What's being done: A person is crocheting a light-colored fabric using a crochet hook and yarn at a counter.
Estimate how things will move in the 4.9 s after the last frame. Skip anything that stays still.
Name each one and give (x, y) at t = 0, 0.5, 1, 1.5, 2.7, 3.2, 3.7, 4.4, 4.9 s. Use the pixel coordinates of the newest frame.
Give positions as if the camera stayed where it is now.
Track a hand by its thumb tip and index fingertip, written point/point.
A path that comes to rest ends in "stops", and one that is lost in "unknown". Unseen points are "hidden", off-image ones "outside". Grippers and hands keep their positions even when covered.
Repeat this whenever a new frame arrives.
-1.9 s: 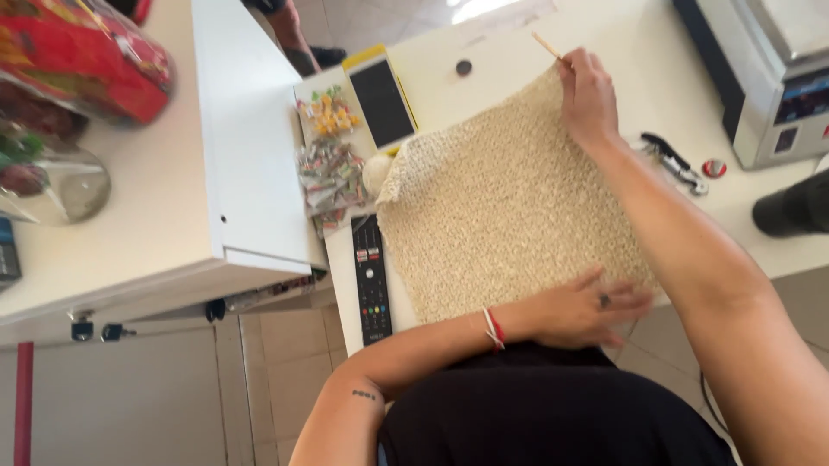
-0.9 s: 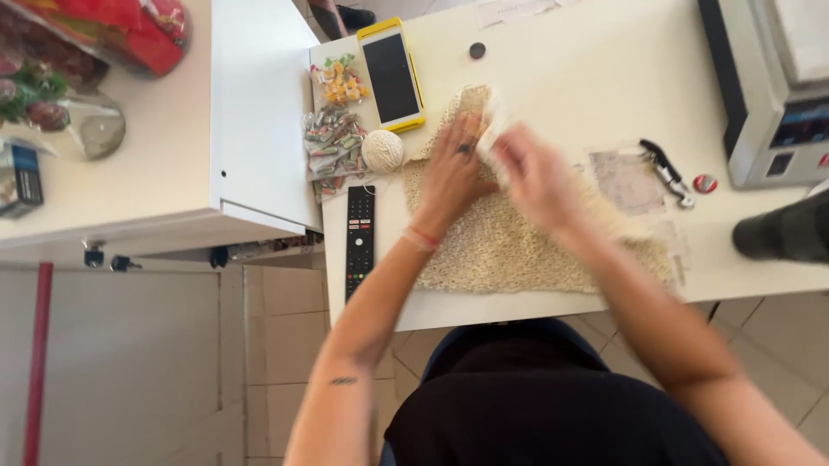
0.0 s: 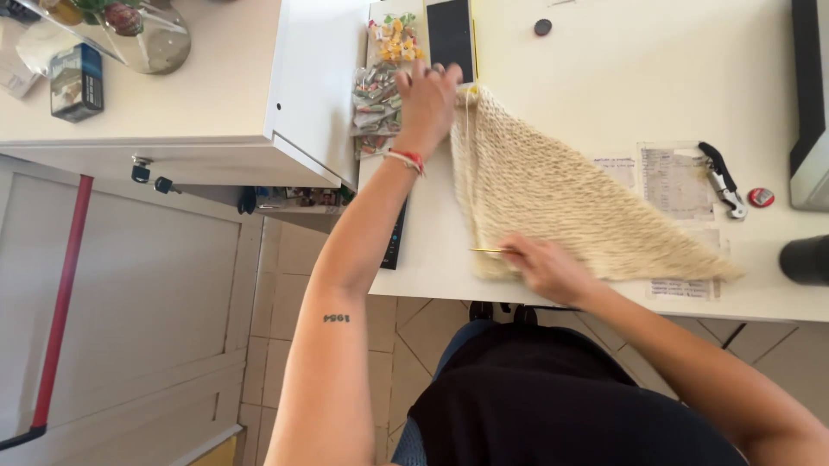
cream crocheted fabric: (557, 207) (573, 215) (570, 222) (575, 229) (603, 222) (675, 244) (571, 224) (597, 216) (600, 206)
gold crochet hook: (503, 251) (536, 260) (564, 273) (513, 312) hidden hidden hidden (772, 77) (774, 55)
left hand: (445, 96)/(452, 93) (466, 107)/(467, 108) (460, 129)/(468, 128) (452, 119)/(459, 129) (525, 192)/(526, 171) (410, 205)/(414, 198) (426, 201)/(426, 206) unknown
right hand: (509, 259)/(501, 256) (537, 264)/(541, 274) (563, 290)/(555, 298) (525, 314)/(526, 321) (687, 171)/(686, 155) unknown

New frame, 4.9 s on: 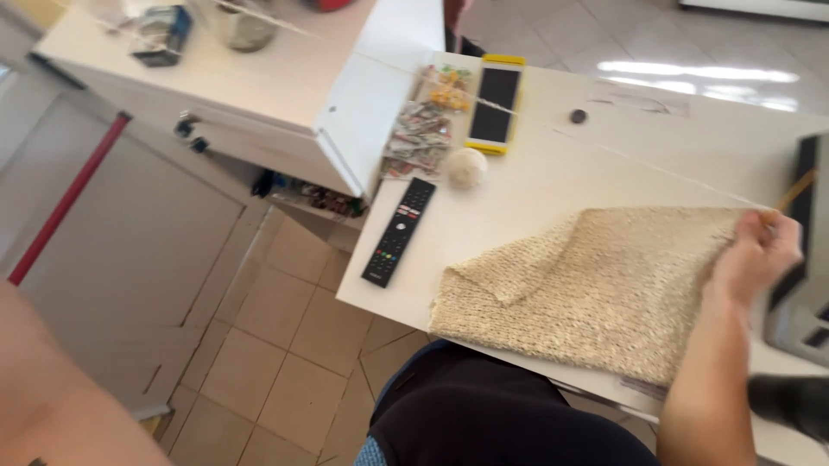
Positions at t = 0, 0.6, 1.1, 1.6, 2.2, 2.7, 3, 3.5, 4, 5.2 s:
cream crocheted fabric: (596, 291) (578, 292) (557, 293) (557, 300) (560, 293) (561, 295) (580, 278) (597, 277) (585, 284) (606, 286)
gold crochet hook: (782, 205) (748, 186) (684, 186) (665, 192) (677, 188) (672, 182) (665, 163) (663, 172) (640, 183) (644, 186)
ball of cream yarn: (470, 161) (485, 168) (466, 164) stops
right hand: (751, 215)/(757, 215) (719, 198)/(722, 198) (664, 199)/(667, 203) (648, 205)/(649, 207) (659, 200)/(658, 205) (658, 199)/(659, 201) (665, 186)/(660, 177) (660, 199)/(652, 197) (654, 199)/(646, 211) (651, 212)/(640, 211)

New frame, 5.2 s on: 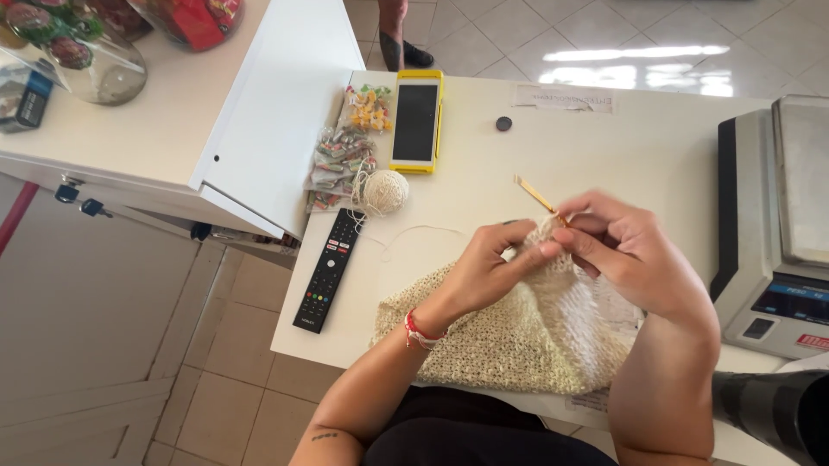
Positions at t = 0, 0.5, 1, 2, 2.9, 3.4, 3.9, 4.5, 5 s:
cream crocheted fabric: (525, 324) (494, 334) (493, 333) (485, 346) stops
gold crochet hook: (551, 210) (561, 231) (592, 222) (605, 239) (649, 265) (577, 282) (649, 231) (574, 293) (608, 222)
left hand: (556, 251)/(539, 266) (527, 251)/(545, 232) (525, 250)/(540, 242) (530, 257)/(545, 240) (531, 263)/(552, 248) (527, 259)/(538, 247) (529, 263)/(546, 247) (527, 255)/(531, 230) (528, 296)/(554, 284)
right hand: (560, 238)/(551, 237) (570, 237)/(572, 231) (619, 205)/(620, 205) (618, 236)/(629, 229) (669, 267)/(706, 260) (574, 278)/(604, 293) (658, 224)/(688, 219) (571, 288)/(596, 294) (624, 214)/(642, 188)

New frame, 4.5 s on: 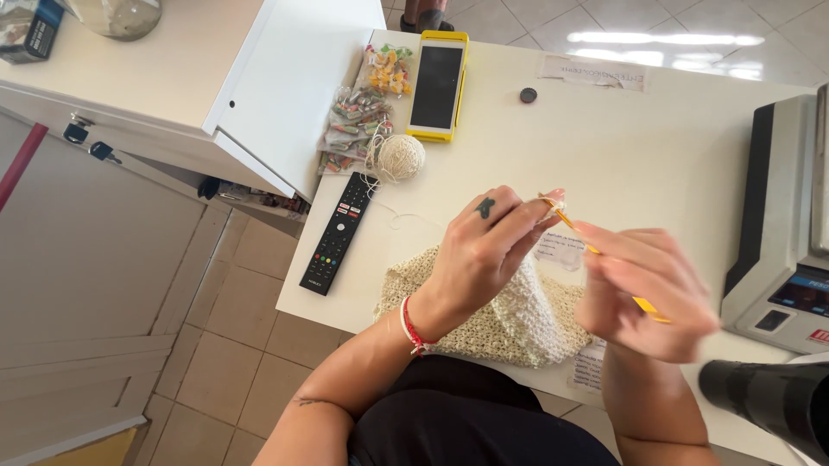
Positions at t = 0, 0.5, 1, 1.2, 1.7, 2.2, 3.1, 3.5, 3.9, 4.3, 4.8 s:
gold crochet hook: (604, 258) (642, 190) (628, 190) (662, 199) (631, 247) (663, 192) (627, 195) (615, 197) (628, 199) (635, 242) (616, 213)
left hand: (553, 220)/(560, 193) (553, 260)/(580, 250) (554, 250)/(575, 246) (556, 244)/(571, 242) (552, 231)/(552, 228) (545, 218)/(561, 203) (545, 239)/(555, 232) (539, 292)/(561, 296) (554, 250)/(554, 258) (552, 234)/(509, 255) (533, 210)/(543, 201)
right hand: (601, 252)/(628, 259) (660, 182)/(684, 156) (647, 175)/(665, 168) (677, 188)/(701, 183) (621, 240)/(656, 251) (674, 181)/(699, 185) (642, 188)/(660, 184) (633, 171)/(632, 163) (648, 180)/(660, 181) (626, 234)/(654, 242) (615, 203)/(637, 215)

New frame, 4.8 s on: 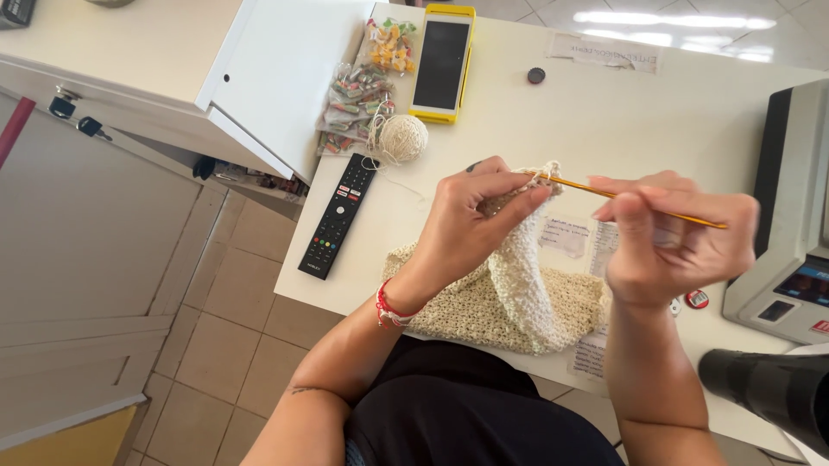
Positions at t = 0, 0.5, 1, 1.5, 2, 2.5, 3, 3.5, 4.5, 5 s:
cream crocheted fabric: (508, 291) (509, 292) (507, 290) (507, 292) (505, 299) (499, 304) (500, 307) (503, 298) stops
gold crochet hook: (632, 201) (650, 207) (588, 191) (675, 179) (596, 234) (637, 189) (597, 186) (551, 184) (586, 175) (681, 195)
left hand: (544, 196)/(554, 187) (543, 196)/(554, 182) (550, 194)/(555, 204) (551, 203)/(565, 198) (533, 192)/(543, 167) (542, 244)/(556, 246) (537, 275)/(546, 278) (554, 216)/(539, 212) (540, 209)/(555, 199) (546, 211)/(565, 193)
right hand: (632, 189)/(654, 203) (651, 199)/(682, 210) (587, 187)/(605, 193) (690, 162)/(708, 169) (590, 223)/(614, 228) (659, 173)/(664, 170) (612, 159)/(616, 164) (575, 163)/(566, 171) (603, 184)/(611, 174) (708, 189)/(722, 180)

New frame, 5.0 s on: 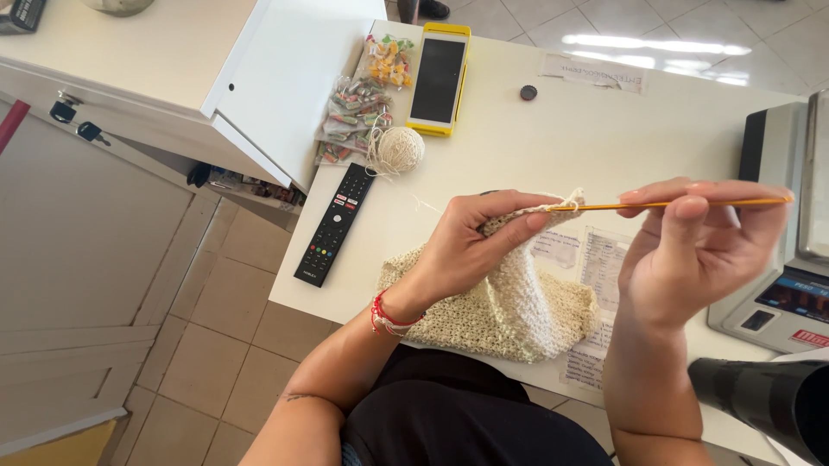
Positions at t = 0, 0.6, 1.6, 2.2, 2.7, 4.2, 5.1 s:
gold crochet hook: (670, 205) (665, 246) (636, 201) (623, 217) (627, 207) (659, 200) (614, 198)
left hand: (543, 219)/(561, 202) (543, 220)/(560, 197) (542, 222)/(557, 194) (543, 236)/(556, 216) (532, 288)/(551, 292) (537, 218)/(551, 208) (534, 224)/(534, 221)
right hand: (695, 199)/(707, 192) (669, 245)/(702, 245) (668, 189)/(678, 193) (651, 215)/(667, 212) (653, 180)/(648, 179) (684, 188)/(692, 187) (638, 193)/(644, 192)

